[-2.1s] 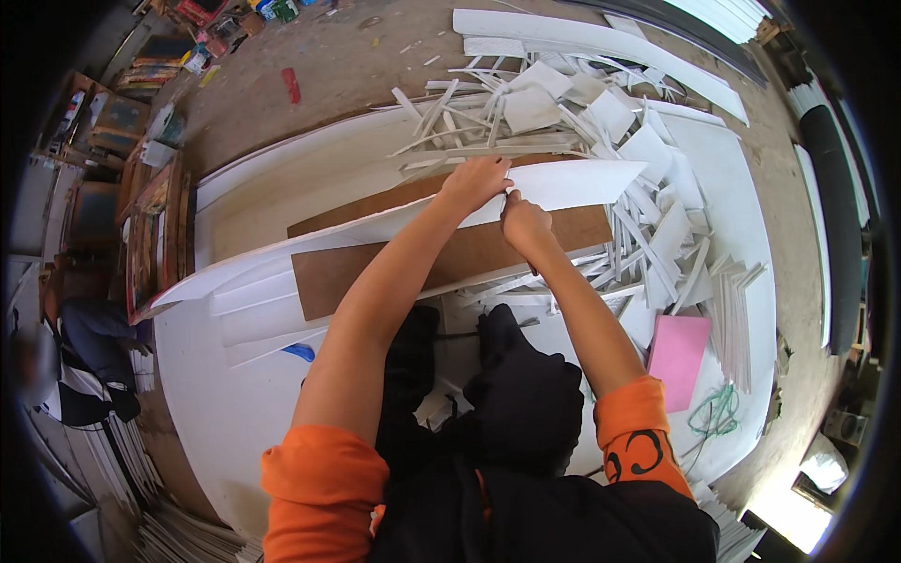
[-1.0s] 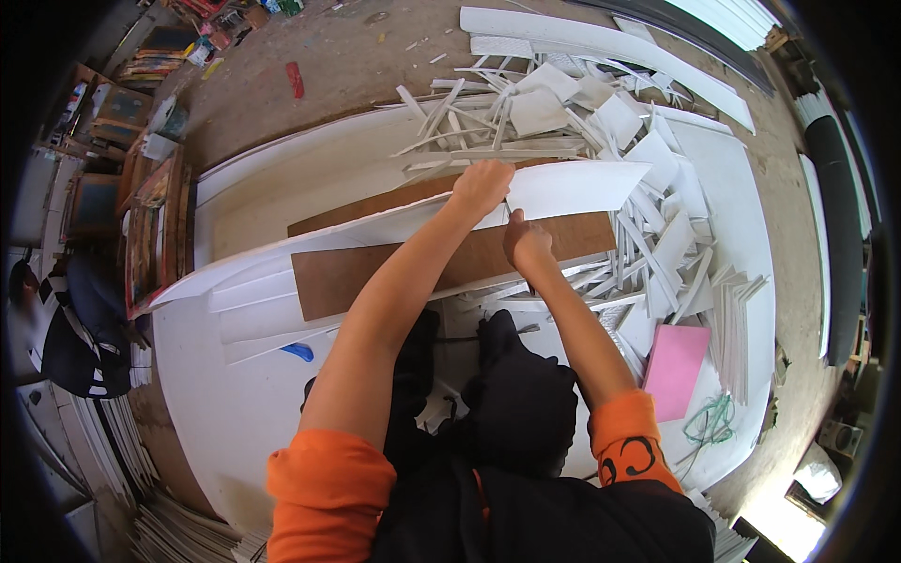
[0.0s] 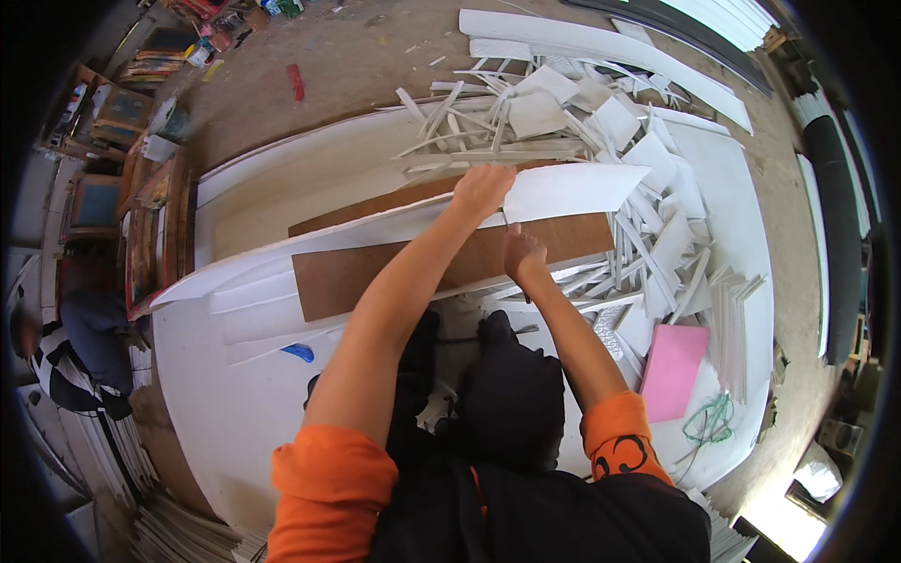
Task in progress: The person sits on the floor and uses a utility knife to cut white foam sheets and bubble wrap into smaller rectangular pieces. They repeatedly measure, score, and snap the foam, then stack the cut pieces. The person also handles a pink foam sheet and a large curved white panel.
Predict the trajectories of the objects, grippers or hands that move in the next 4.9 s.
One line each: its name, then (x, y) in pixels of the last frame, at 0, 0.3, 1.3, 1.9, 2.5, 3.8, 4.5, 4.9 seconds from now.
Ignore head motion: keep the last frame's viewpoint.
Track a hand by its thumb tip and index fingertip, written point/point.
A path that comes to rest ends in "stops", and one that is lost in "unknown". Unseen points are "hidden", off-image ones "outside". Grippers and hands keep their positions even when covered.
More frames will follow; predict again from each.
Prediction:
red utility knife: (514, 251) (515, 256) (528, 272) (639, 222) (693, 196) (650, 245) (645, 232) (621, 212)
long white foam sheet: (401, 227) (404, 228) (392, 185) (339, 200) stops
embossed white foam rectangle: hidden hidden (567, 164) (619, 143) (551, 178) (567, 223) (571, 226) (543, 212)
left hand: (508, 187)/(500, 181) (512, 193)/(503, 183) (501, 150)/(493, 137) (579, 155)/(579, 130) (605, 42)/outside (607, 205)/(620, 173) (606, 212)/(621, 182) (576, 196)/(588, 162)
right hand: (513, 246)/(516, 238) (509, 248)/(516, 238) (529, 283)/(536, 278) (678, 180)/(644, 182) (644, 207)/(650, 184) (653, 257)/(654, 263) (648, 239)/(648, 247) (622, 216)/(622, 222)

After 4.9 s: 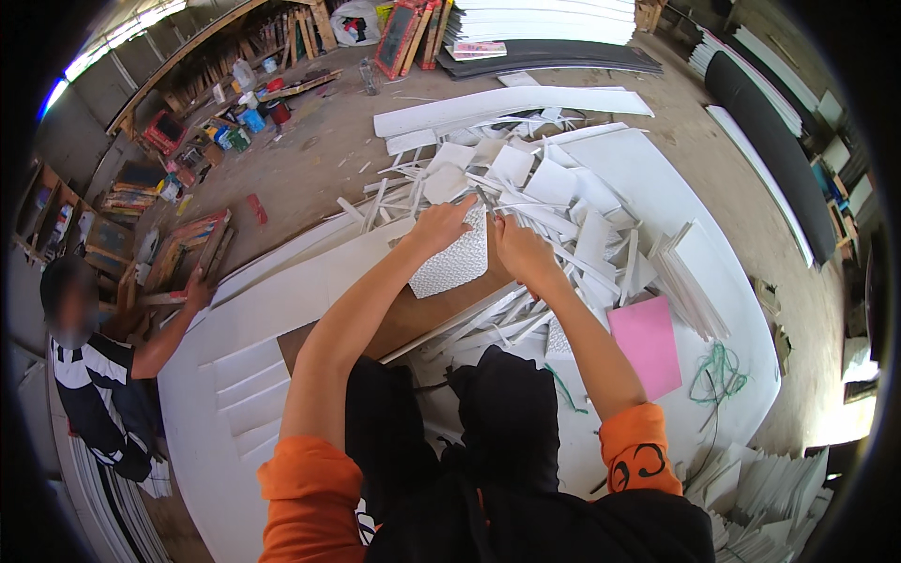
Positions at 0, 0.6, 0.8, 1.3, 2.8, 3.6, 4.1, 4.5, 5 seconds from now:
red utility knife: (501, 222) (494, 224) (502, 251) (504, 261) (503, 251) (504, 252) (504, 262) (505, 259) (498, 256)
left hand: (471, 229)/(470, 200) (472, 224)/(474, 199) (472, 226)/(474, 204) (475, 227)/(476, 204) (494, 216)/(485, 207) (486, 220)/(483, 212) (495, 222)/(494, 213) (490, 216)/(485, 209) (488, 212)/(484, 207)
right hand: (500, 224)/(509, 230) (503, 230)/(514, 229) (502, 229)/(507, 226) (504, 231)/(515, 234) (498, 251)/(501, 245) (501, 259)/(502, 254) (503, 262)/(502, 260) (504, 257)/(510, 265) (493, 262)/(498, 260)

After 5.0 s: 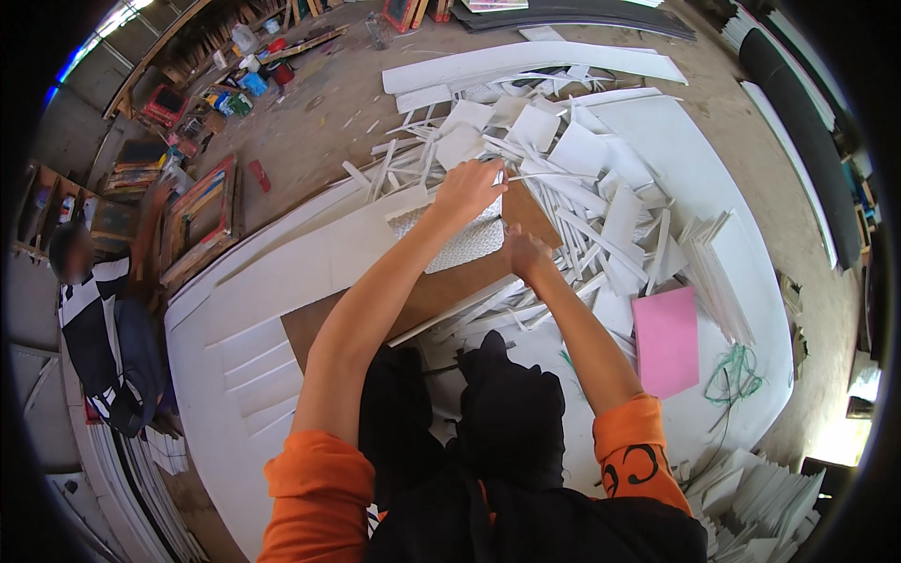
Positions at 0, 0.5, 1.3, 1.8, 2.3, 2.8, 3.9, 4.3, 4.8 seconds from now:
red utility knife: (515, 246) (520, 237) (516, 253) (518, 255) (511, 272) (529, 300) (522, 248) stops
embossed white foam rectangle: (456, 231) (456, 234) (461, 236) (459, 237) (461, 235) (440, 225) (498, 198) (705, 245) (720, 262)
left hand: (506, 189)/(501, 182) (507, 196)/(500, 182) (513, 199)/(508, 188) (511, 200)/(505, 191) (511, 200)/(506, 191) (474, 193)/(468, 155) (413, 203)/(402, 185) (686, 241)/(703, 215) (733, 265)/(726, 227)
right hand: (511, 243)/(516, 240) (521, 239)/(523, 239) (512, 249)/(515, 249) (521, 260)/(523, 265) (508, 272)/(515, 270) (530, 309)/(539, 307) (630, 188)/(608, 195) (773, 333)/(776, 312) (774, 325)/(784, 326)

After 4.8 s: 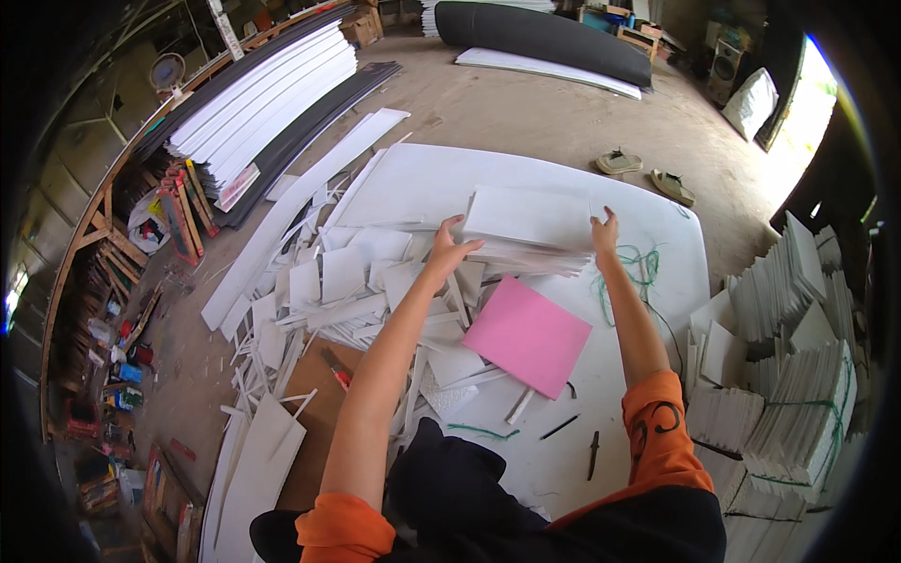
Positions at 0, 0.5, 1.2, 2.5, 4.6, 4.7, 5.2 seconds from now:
red utility knife: (339, 372) (339, 372) (339, 372) (339, 372) (312, 367) (283, 398) (274, 420)
long white foam sheet: (256, 479) (256, 479) (249, 501) (205, 456) (276, 469) (273, 463) (275, 471)
left hand: (482, 243)/(458, 220) (326, 324)/(300, 303) (226, 471)/(203, 459) (183, 455)/(157, 450) (265, 419)/(258, 411) (262, 414)/(256, 406) (266, 409)/(265, 412)
right hand: (592, 219)/(605, 206) (437, 241)/(431, 229) (250, 399)/(254, 389) (221, 376)/(217, 359) (323, 351)/(335, 358) (302, 385)/(315, 390) (291, 408)/(311, 407)

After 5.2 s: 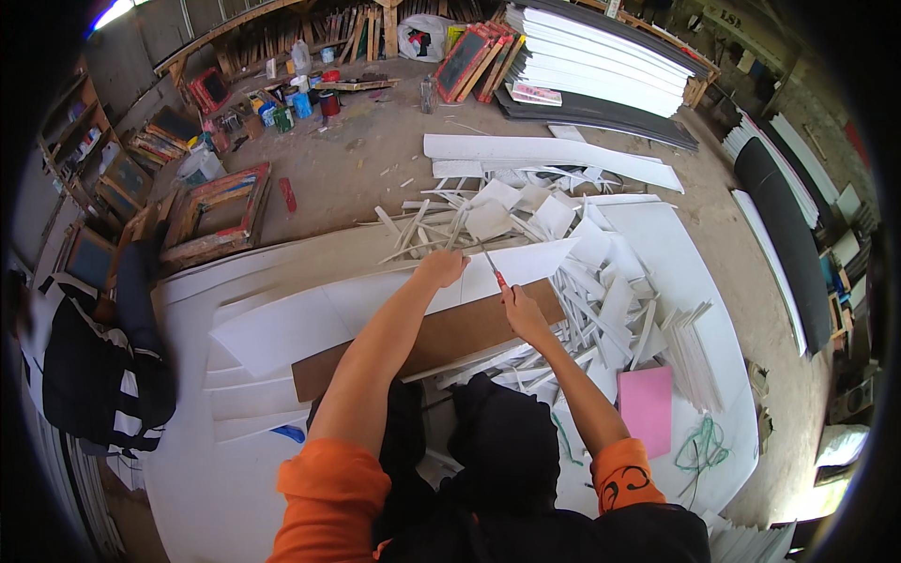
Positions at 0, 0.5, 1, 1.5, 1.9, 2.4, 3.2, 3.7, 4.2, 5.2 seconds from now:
red utility knife: (501, 281) (482, 292) (470, 285) (470, 295) (474, 288) (483, 299) (474, 297) (481, 306) (475, 313) (479, 318)
right hand: (507, 287)/(509, 301) (488, 300)/(494, 317) (469, 287)/(475, 290) (464, 280)/(473, 281) (473, 284)/(479, 283) (479, 292)/(484, 287) (471, 293)/(475, 286) (477, 303)/(482, 298) (467, 294)/(472, 297) (471, 305)/(477, 300)

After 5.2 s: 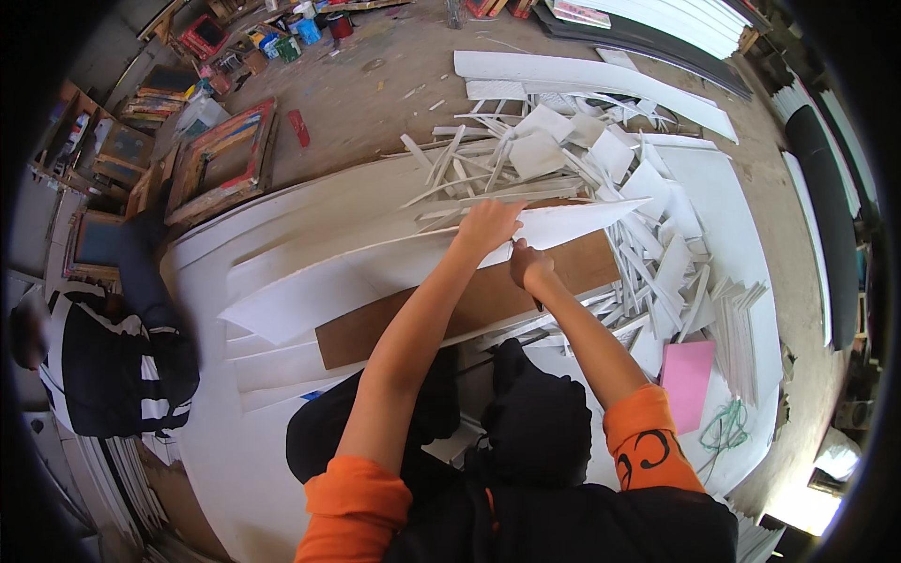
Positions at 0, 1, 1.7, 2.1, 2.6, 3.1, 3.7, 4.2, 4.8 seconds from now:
red utility knife: (525, 273) (521, 272) (525, 279) (521, 286) (511, 290) (596, 289) (682, 146) (660, 198) (596, 258)
long white foam sheet: (420, 260) (420, 264) (427, 275) (429, 277) (423, 265) (339, 246) stops
embossed white foam rectangle: hidden hidden hidden hidden (568, 222) (580, 175) (600, 136) (538, 207) (506, 243)
left hand: (520, 227)/(517, 208) (520, 230)/(506, 221) (525, 237)/(513, 229) (525, 243)/(511, 236) (514, 223)/(502, 213) (547, 159)/(537, 142) (578, 272)/(586, 254) (572, 122)/(565, 63) (542, 210)/(545, 179)
right hand: (517, 259)/(523, 251) (520, 283)/(525, 268) (522, 284)/(525, 272) (520, 296)/(522, 286) (510, 288)/(517, 286) (598, 272)/(592, 278) (653, 143)/(649, 131) (642, 195)/(629, 187) (592, 233)/(588, 246)

